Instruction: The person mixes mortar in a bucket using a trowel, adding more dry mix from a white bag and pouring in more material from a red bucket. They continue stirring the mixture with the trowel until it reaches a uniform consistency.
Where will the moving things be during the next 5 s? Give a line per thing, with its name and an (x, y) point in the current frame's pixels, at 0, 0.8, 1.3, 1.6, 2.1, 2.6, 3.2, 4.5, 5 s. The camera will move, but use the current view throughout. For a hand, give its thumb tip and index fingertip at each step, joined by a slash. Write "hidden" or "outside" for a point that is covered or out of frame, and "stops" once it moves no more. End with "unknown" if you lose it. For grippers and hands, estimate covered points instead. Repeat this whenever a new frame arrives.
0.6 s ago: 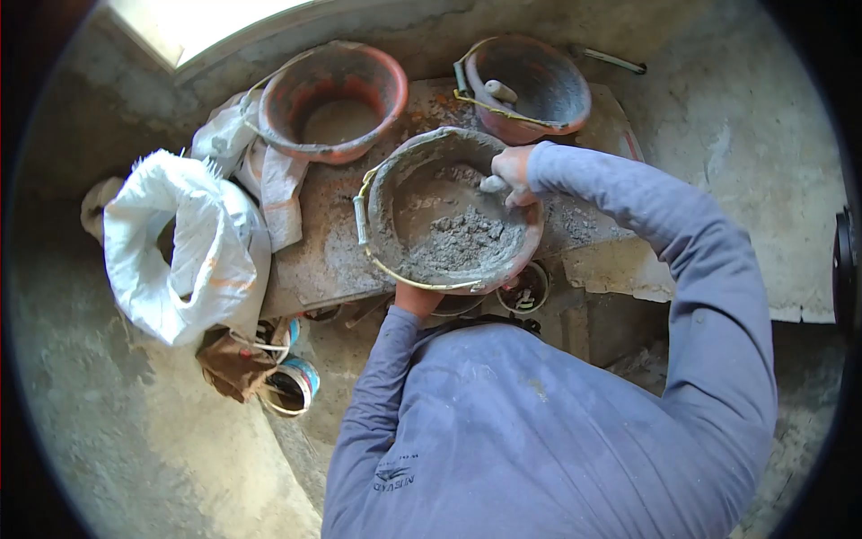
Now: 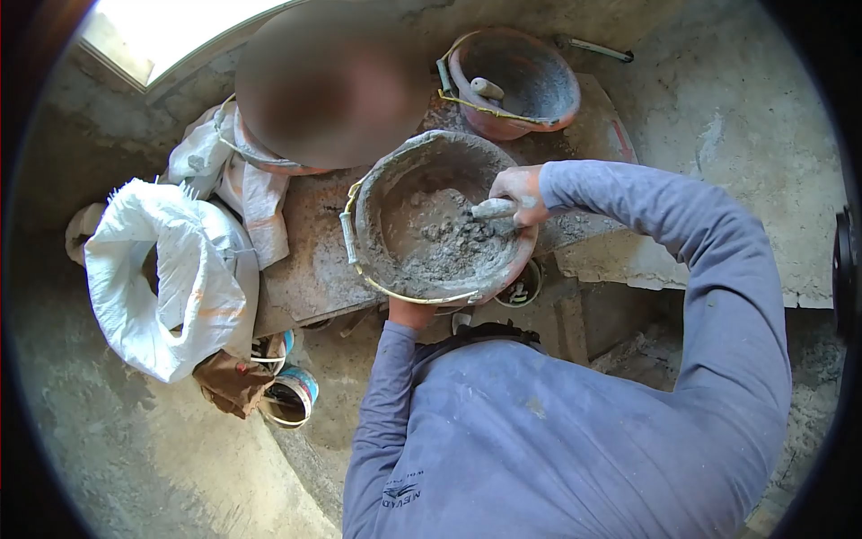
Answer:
mortar-covered metal trowel: (473, 213) (507, 253) (469, 218) (497, 251) (474, 226) (506, 242) (490, 228) (489, 245) (459, 215)
right hand: (521, 219)/(501, 212) (561, 280)/(551, 258) (504, 231)/(508, 211) (547, 272)/(557, 248) (505, 234)/(512, 216) (552, 252)/(552, 228) (534, 240)/(539, 222) (536, 274)/(528, 243) (482, 230)/(486, 216)

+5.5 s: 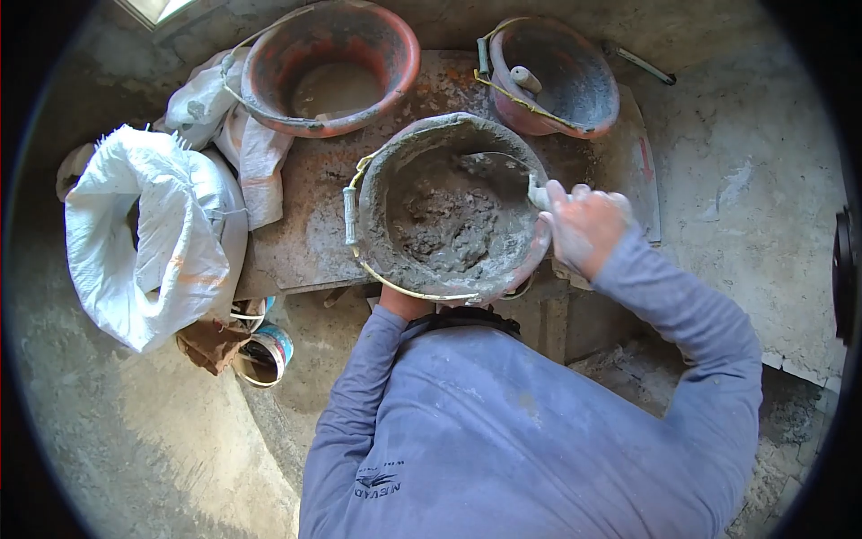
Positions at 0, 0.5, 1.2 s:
mortar-covered metal trowel: (519, 178) (490, 203) (487, 244)
right hand: (545, 219)/(559, 198) (513, 222)/(521, 208) (524, 280)/(521, 263)

